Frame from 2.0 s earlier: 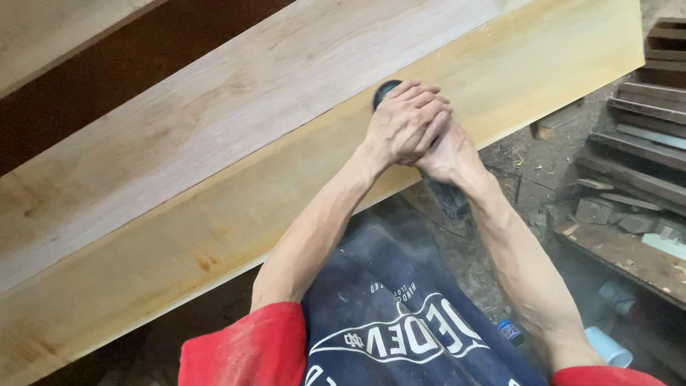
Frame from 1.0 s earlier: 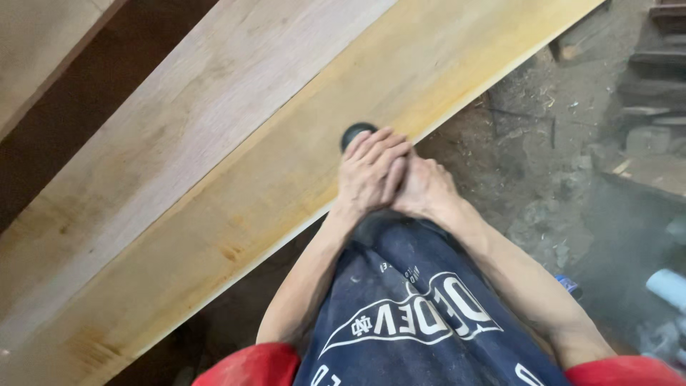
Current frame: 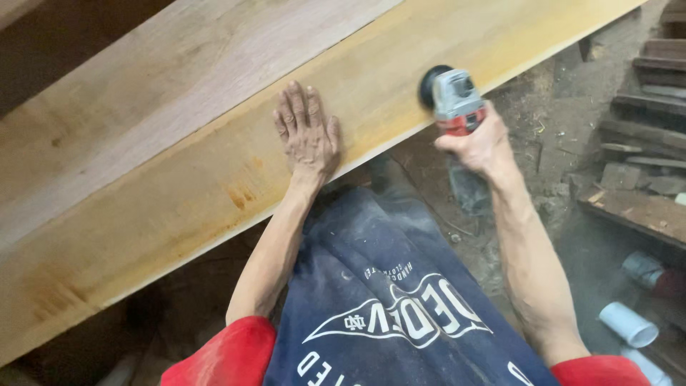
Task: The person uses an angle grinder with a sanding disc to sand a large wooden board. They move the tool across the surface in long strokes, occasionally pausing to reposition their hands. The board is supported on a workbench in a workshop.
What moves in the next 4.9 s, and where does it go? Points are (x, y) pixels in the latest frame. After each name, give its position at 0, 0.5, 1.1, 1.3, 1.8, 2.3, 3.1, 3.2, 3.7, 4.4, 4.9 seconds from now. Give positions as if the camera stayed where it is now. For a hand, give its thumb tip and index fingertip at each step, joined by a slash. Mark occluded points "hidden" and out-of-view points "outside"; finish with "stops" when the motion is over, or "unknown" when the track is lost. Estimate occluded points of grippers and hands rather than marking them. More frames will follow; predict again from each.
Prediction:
gray and red angle grinder: (463, 134) (539, 55) (474, 40) (413, 72) (281, 134) (313, 135) (440, 83) (435, 65) (298, 66) outside (296, 88)
left hand: (334, 121)/(309, 89) (340, 115)/(306, 80) (343, 121)/(311, 90) (331, 122)/(306, 98) (237, 146)/(209, 129) (237, 145)/(212, 127) (272, 125)/(222, 101) (275, 124)/(225, 100) (285, 117)/(234, 87) (283, 126)/(234, 96) (264, 129)/(223, 110)
right hand: (438, 139)/(468, 105) (515, 56)/(521, 38) (448, 54)/(463, 29) (389, 86)/(401, 52) (269, 153)/(280, 109) (293, 149)/(311, 105) (413, 90)/(429, 72) (408, 73)/(427, 49) (277, 78)/(300, 29) outside (278, 107)/(281, 64)

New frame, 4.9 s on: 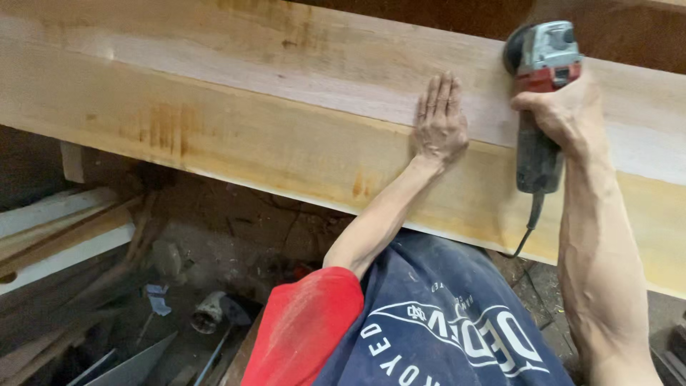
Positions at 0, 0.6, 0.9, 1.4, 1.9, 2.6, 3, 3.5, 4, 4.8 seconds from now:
gray and red angle grinder: (543, 102) (415, 72) (557, 102) (571, 156) (587, 192) (509, 242) (629, 344) (588, 331) (419, 289) (585, 316)
left hand: (458, 113)/(451, 75) (398, 96)/(375, 59) (440, 117)/(428, 71) (444, 120)/(444, 79) (449, 129)/(442, 81) (462, 142)/(462, 97) (483, 220)/(488, 179) (467, 232)/(469, 201) (431, 269)/(432, 251) (633, 308)/(623, 300)
right hand: (518, 104)/(544, 77) (398, 76)/(440, 45) (530, 95)/(562, 76) (550, 146)/(589, 134) (572, 188)/(593, 179) (503, 246)/(529, 226) (616, 332)/(631, 325) (565, 321)/(598, 309) (416, 281)/(427, 248) (560, 315)/(590, 297)

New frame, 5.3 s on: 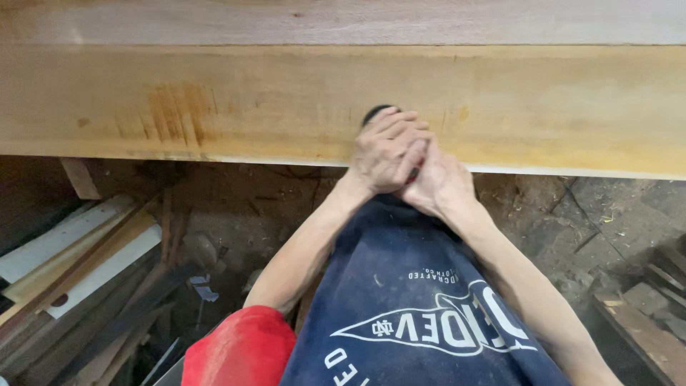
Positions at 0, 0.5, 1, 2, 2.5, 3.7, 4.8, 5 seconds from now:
gray and red angle grinder: (405, 172) (428, 188) (548, 174) (357, 159) (332, 154) (522, 192) (341, 155) (420, 159)
left hand: (422, 147)/(427, 136) (450, 160)/(455, 149) (597, 149)/(586, 144) (366, 128)/(374, 121) (342, 127)/(350, 121) (570, 171)/(556, 168) (342, 128)/(348, 125) (434, 134)/(437, 131)
right hand: (396, 174)/(425, 144) (428, 187)/(451, 161) (522, 179)/(554, 151) (350, 164)/(382, 131) (339, 165)/(352, 132) (498, 194)/(517, 181) (348, 164)/(357, 131) (406, 170)/(435, 136)

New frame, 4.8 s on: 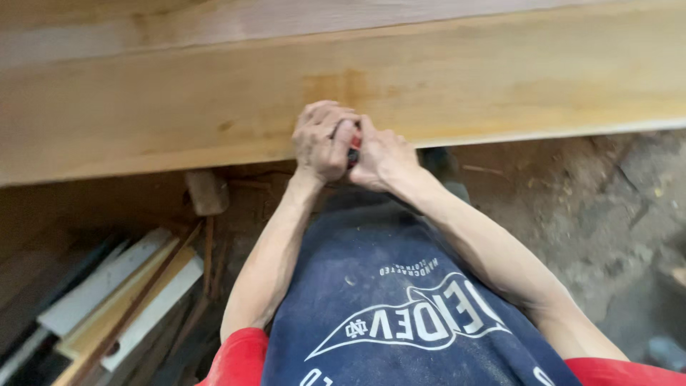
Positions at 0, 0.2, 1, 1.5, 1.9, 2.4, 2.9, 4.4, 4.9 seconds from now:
gray and red angle grinder: (352, 152) (433, 143) (573, 133) (385, 143) (382, 131) (378, 114) (419, 91) outside outside
left hand: (349, 123)/(355, 119) (446, 113)/(447, 110) (621, 93)/(605, 93) (381, 113)/(382, 107) (251, 123)/(226, 100) (263, 128)/(233, 104) (325, 90)/(281, 54) (415, 41)/outside (410, 38)/outside
right hand: (359, 161)/(363, 126) (420, 156)/(443, 117) (542, 143)/(575, 112) (360, 158)/(379, 115) (364, 151)/(376, 104) (355, 136)/(368, 100) (396, 104)/(409, 72) outside outside

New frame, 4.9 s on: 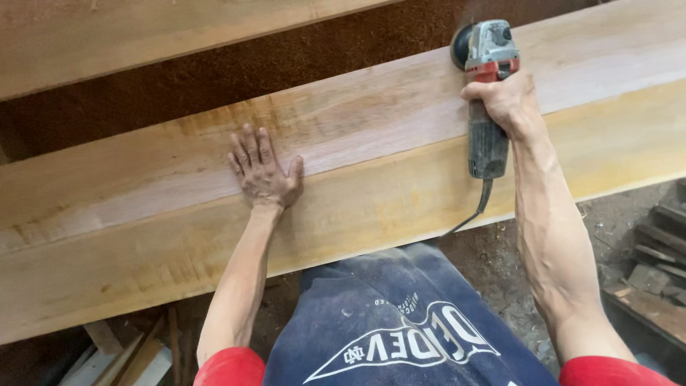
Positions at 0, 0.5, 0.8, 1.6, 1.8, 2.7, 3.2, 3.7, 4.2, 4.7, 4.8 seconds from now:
gray and red angle grinder: (490, 92) (377, 123) (328, 134) (232, 141) (322, 122) (251, 186) (283, 199) (396, 157) (315, 173) (439, 136) (421, 134)
left hand: (299, 160)/(259, 126) (305, 159)/(257, 129) (278, 176)/(227, 150) (198, 182)/(146, 167) (201, 182)/(149, 167) (200, 196)/(168, 169) (206, 193)/(177, 165) (228, 201)/(198, 168) stops
right hand: (466, 92)/(476, 84) (352, 125)/(369, 90) (304, 142)/(318, 111) (211, 151)/(228, 124) (301, 128)/(315, 105) (234, 197)/(253, 162) (265, 212)/(287, 174) (373, 162)/(389, 146) (300, 180)/(320, 149) (418, 131)/(433, 123) (401, 132)/(422, 115)

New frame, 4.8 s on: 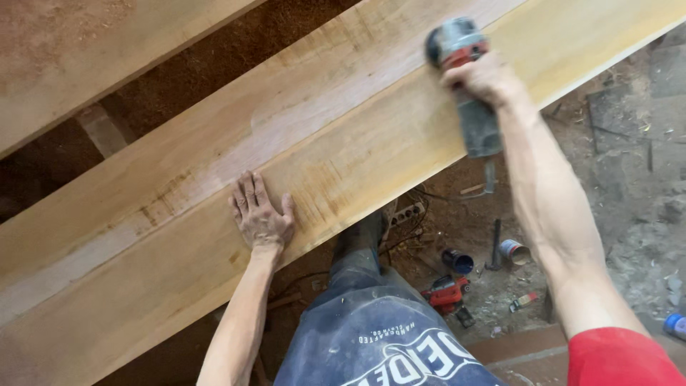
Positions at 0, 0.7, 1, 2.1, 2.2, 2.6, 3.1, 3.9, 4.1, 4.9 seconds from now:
gray and red angle grinder: (468, 80) (416, 93) (477, 52) (339, 187) (353, 182) (312, 196) (253, 244) (400, 177) (407, 171) (255, 235)
left hand: (287, 197)/(253, 173) (287, 194)/(257, 171) (288, 192)/(258, 169) (271, 197)/(240, 178) (274, 197)/(243, 180) (271, 196)/(241, 181) (239, 225)/(237, 206) (404, 158)/(403, 148) (412, 150)/(410, 143) (236, 221)/(244, 212)
right hand: (447, 84)/(465, 60) (397, 101)/(408, 71) (455, 57)/(472, 43) (315, 194)/(330, 165) (329, 187)/(346, 160) (290, 206)/(311, 167) (240, 243)/(258, 210) (382, 191)/(395, 155) (392, 184)/(402, 148) (248, 239)/(258, 201)

